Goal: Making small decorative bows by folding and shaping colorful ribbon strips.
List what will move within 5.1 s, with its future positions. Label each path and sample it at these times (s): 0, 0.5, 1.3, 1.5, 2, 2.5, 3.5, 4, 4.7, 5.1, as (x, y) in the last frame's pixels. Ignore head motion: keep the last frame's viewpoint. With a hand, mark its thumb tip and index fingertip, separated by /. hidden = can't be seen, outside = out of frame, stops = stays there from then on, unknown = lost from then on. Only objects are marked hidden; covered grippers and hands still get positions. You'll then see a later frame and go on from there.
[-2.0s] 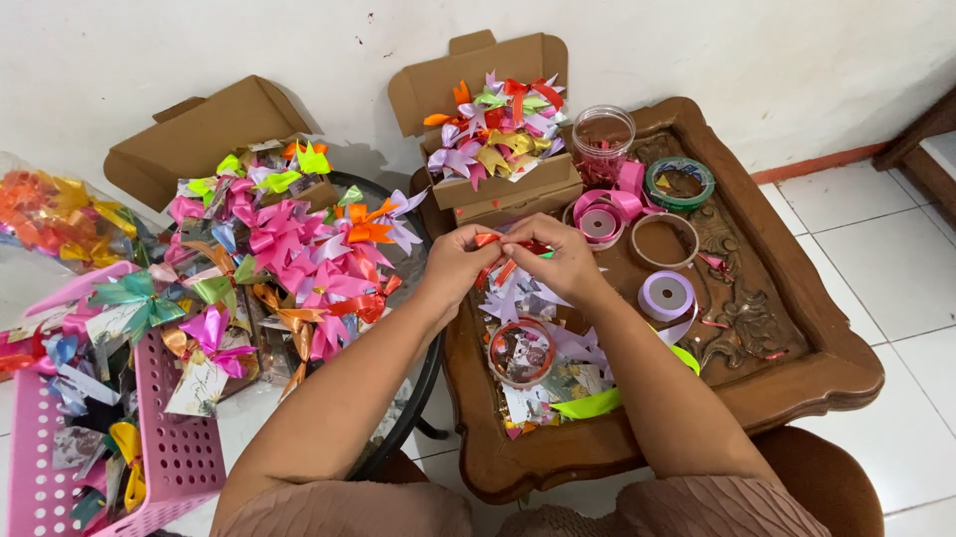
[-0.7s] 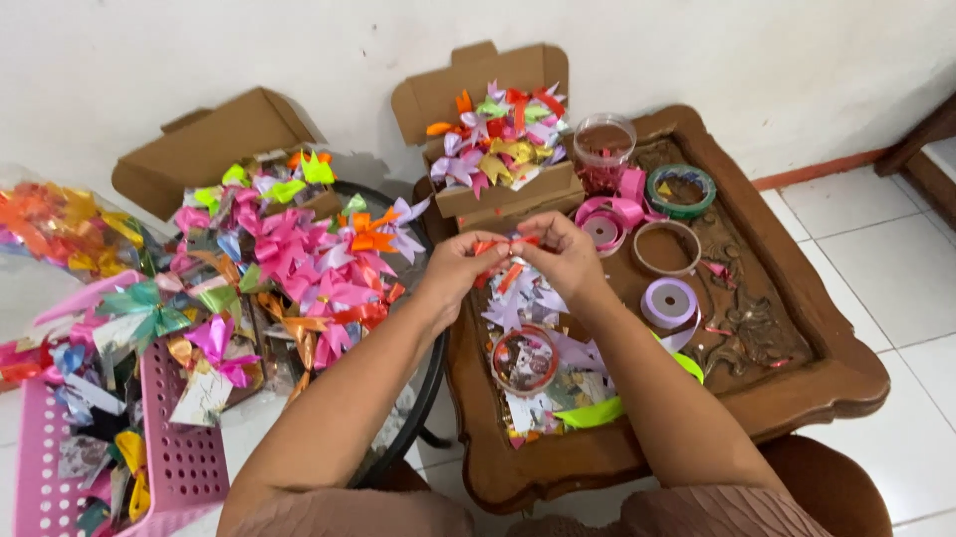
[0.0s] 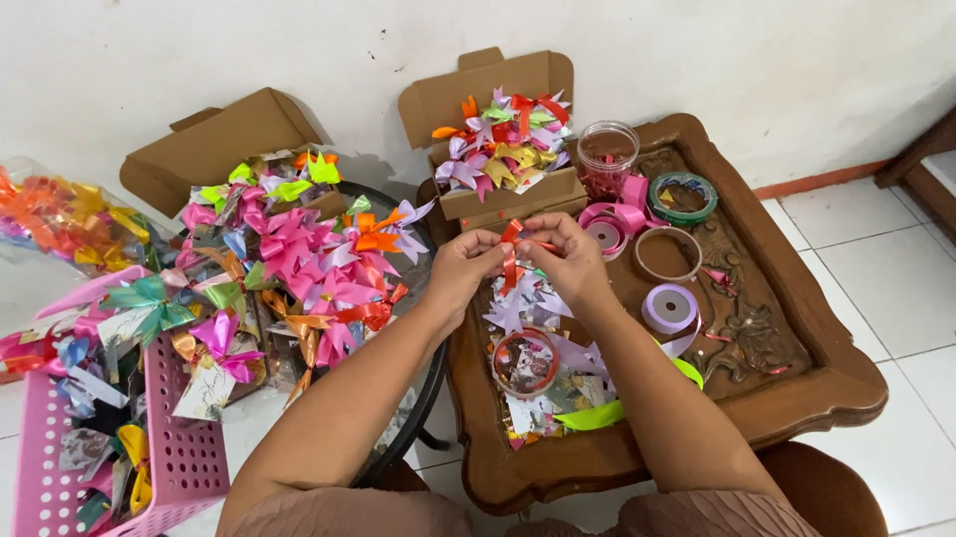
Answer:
orange-red ribbon bow: (509, 248) (498, 237) (507, 238) (509, 244) (506, 241) (510, 234) (541, 201) (388, 270) (384, 286) (384, 286)
left hand: (510, 247)/(508, 245) (493, 234)/(492, 231) (504, 245)/(504, 240) (507, 250)/(508, 244) (500, 243)/(500, 238) (504, 242)/(502, 237) (531, 290)/(529, 263) (526, 304)/(519, 283) (530, 295)/(518, 286) (505, 258)/(516, 228)
right hand: (522, 247)/(530, 223) (510, 255)/(515, 233) (523, 236)/(539, 202) (523, 232)/(531, 211) (520, 238)/(523, 249) (509, 247)/(516, 232) (548, 213)/(545, 217) (418, 281)/(417, 262) (457, 255)/(449, 251) (558, 277)/(546, 264)

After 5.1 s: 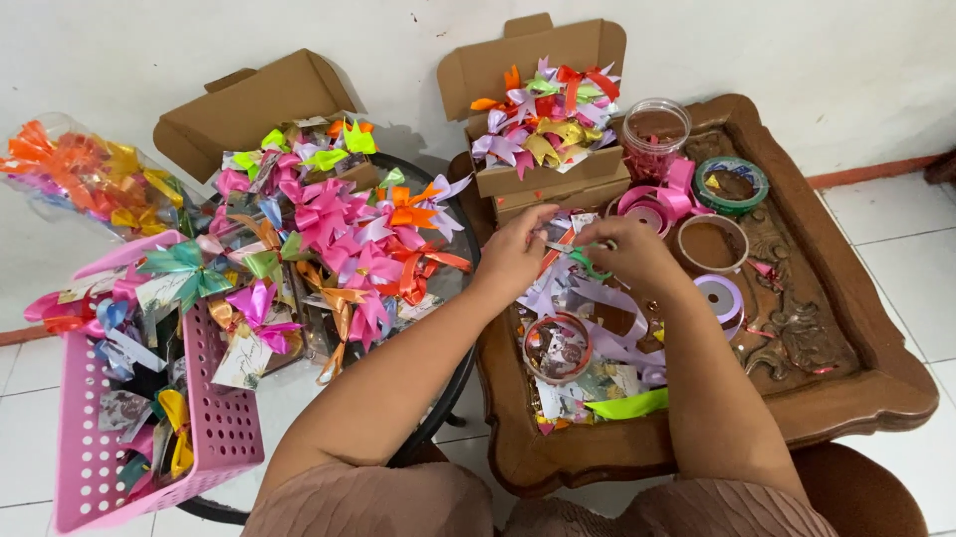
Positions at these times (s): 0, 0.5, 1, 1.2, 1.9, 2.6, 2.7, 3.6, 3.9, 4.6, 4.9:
lavender ribbon strip: (556, 236) (554, 244) (619, 199) (614, 204) (624, 208) (595, 199) (600, 201) (557, 214) (555, 203) (547, 202) (542, 204)
left hand: (540, 240)/(554, 210) (569, 256)/(563, 223) (571, 238)/(565, 218) (584, 252)/(587, 226) (552, 235)/(556, 235) (543, 211)/(538, 214) (519, 195)/(543, 213) (552, 232)/(545, 234) (549, 230)/(546, 224) (561, 235)/(558, 222) (547, 229)/(548, 221)
right hand: (592, 263)/(581, 249) (570, 247)/(564, 238) (609, 193)/(623, 205) (615, 198)/(617, 200) (647, 204)/(647, 216) (618, 204)/(627, 181) (629, 196)/(637, 174) (587, 229)/(587, 206) (582, 214)/(579, 181) (570, 215)/(570, 182) (580, 211)/(566, 192)

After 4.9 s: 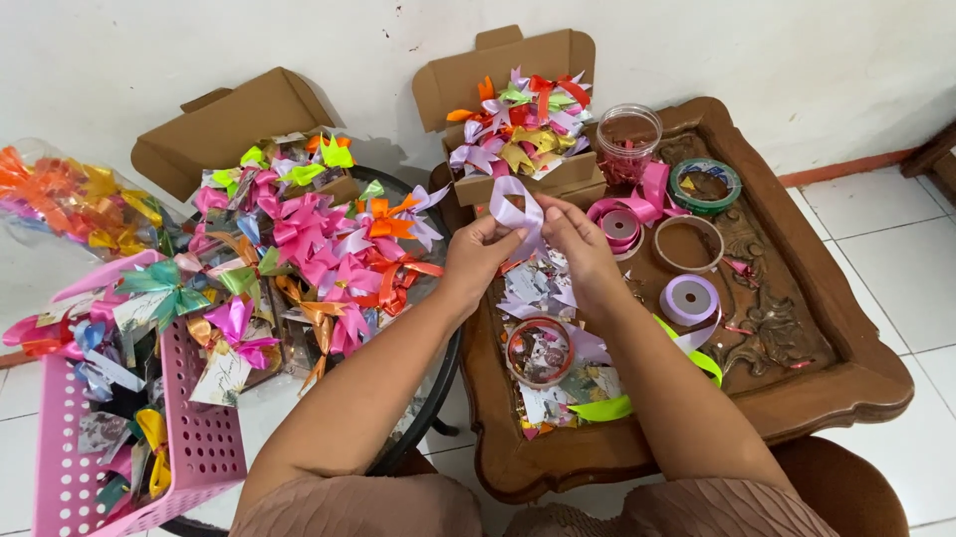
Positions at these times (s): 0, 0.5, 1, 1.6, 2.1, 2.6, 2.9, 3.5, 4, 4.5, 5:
lavender ribbon strip: (517, 210) (517, 215) (525, 215) (540, 215) (549, 225) (536, 241) (535, 246) (538, 246) (535, 239) (524, 232) (524, 230)
left hand: (524, 235)/(525, 227) (520, 232)/(522, 227) (527, 235)/(526, 231) (534, 250)/(529, 249) (537, 262)/(534, 256) (530, 259)/(533, 251) (534, 258)/(534, 252) (542, 271)/(540, 256) (534, 244)/(532, 243) (519, 235)/(517, 230) (521, 235)/(520, 228)
right hand: (554, 216)/(540, 198) (538, 245)/(536, 235) (535, 244)/(533, 231) (549, 235)/(541, 222) (572, 210)/(572, 209) (549, 258)/(554, 253) (544, 260)/(551, 256) (547, 252)/(555, 249) (550, 256)/(549, 239) (550, 281)/(549, 279) (550, 271)/(539, 265)

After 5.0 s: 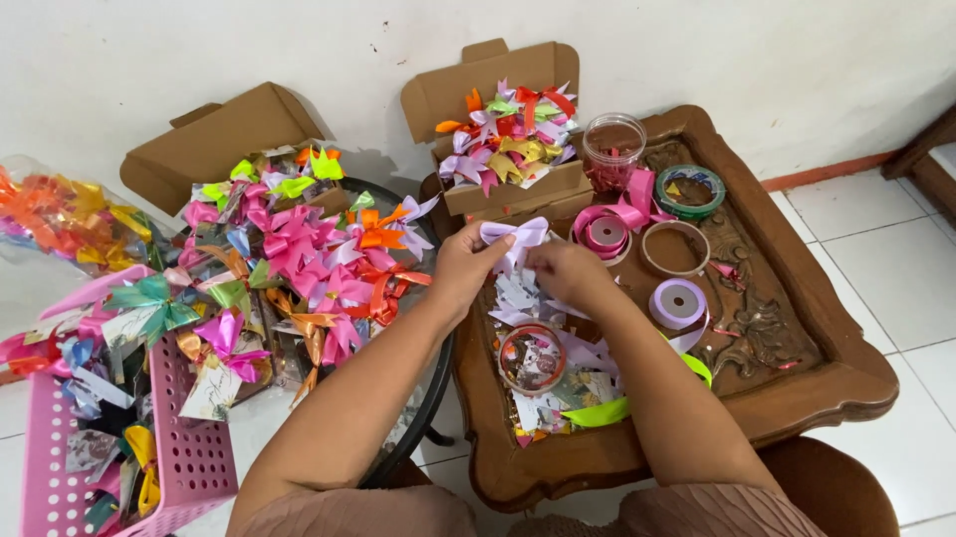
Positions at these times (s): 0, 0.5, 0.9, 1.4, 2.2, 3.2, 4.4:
lavender ribbon strip: (515, 236) (525, 245) (525, 255) (525, 253) (531, 264) (514, 255) (502, 244)
left hand: (512, 240)/(512, 233) (521, 252)/(520, 242) (529, 266)/(530, 257) (523, 262)/(524, 253) (534, 271)/(525, 269) (512, 265)/(514, 258) (499, 255)/(509, 240)
right hand: (542, 276)/(531, 270) (539, 247)/(538, 223) (534, 254)/(530, 239) (536, 254)/(531, 243) (540, 244)/(533, 244) (543, 237)/(536, 229) (518, 247)/(517, 248)

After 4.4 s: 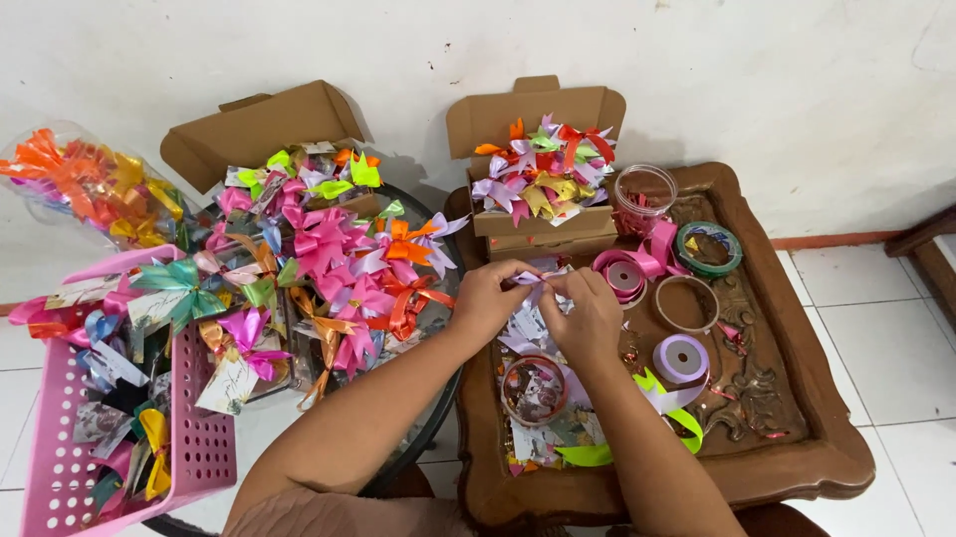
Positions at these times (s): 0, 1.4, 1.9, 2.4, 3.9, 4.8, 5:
lavender ribbon strip: (532, 280) (527, 271) (534, 271) (536, 271) (542, 272) (555, 299) (557, 303)
left hand: (527, 290)/(538, 277) (526, 267)/(530, 259) (529, 266)/(530, 262) (530, 270)/(531, 267) (544, 275)/(541, 271) (553, 286)/(558, 299) (559, 295)/(557, 314)
right hand: (548, 287)/(547, 289) (524, 293)/(526, 291) (541, 287)/(542, 291) (585, 265)/(588, 268) (564, 286)/(572, 248) (567, 301)/(570, 310) (565, 304)/(566, 314)

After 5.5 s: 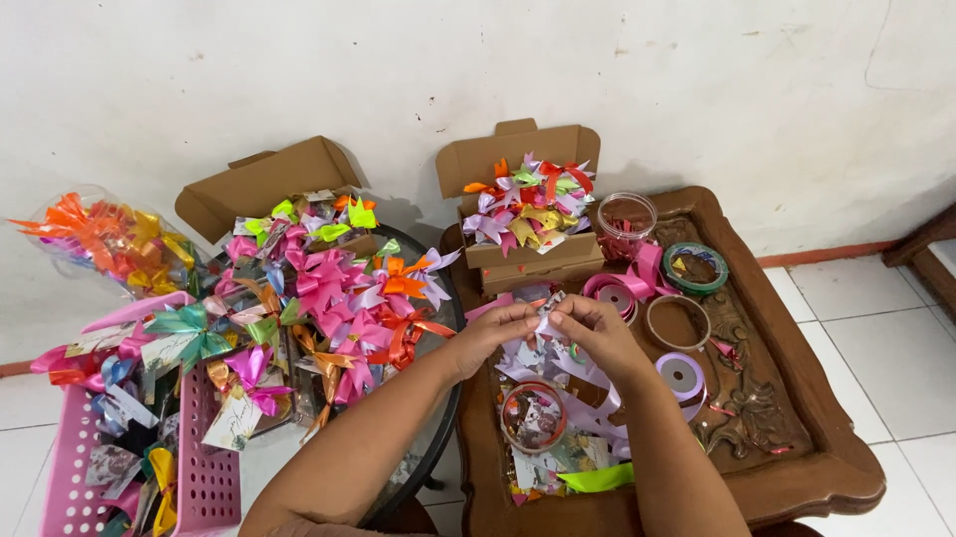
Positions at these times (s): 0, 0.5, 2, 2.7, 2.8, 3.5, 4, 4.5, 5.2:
lavender ribbon strip: (544, 322) (545, 322) (542, 307) (538, 314) (536, 314) (533, 298) (521, 297) (527, 299) (528, 301)
left hand: (538, 320)/(535, 333) (534, 309)/(544, 328) (539, 320)/(537, 316) (530, 312)/(534, 311) (529, 311)/(534, 308) (535, 312)/(530, 302) (525, 300)/(521, 289) (532, 312)/(527, 299) (533, 312)/(530, 296)
right hand: (551, 317)/(552, 329) (554, 314)/(557, 327) (554, 322)/(554, 317) (537, 315)/(544, 309) (537, 314)/(545, 310) (536, 302)/(544, 299) (533, 319)/(536, 308) (538, 309)/(538, 311) (533, 313)/(534, 302)

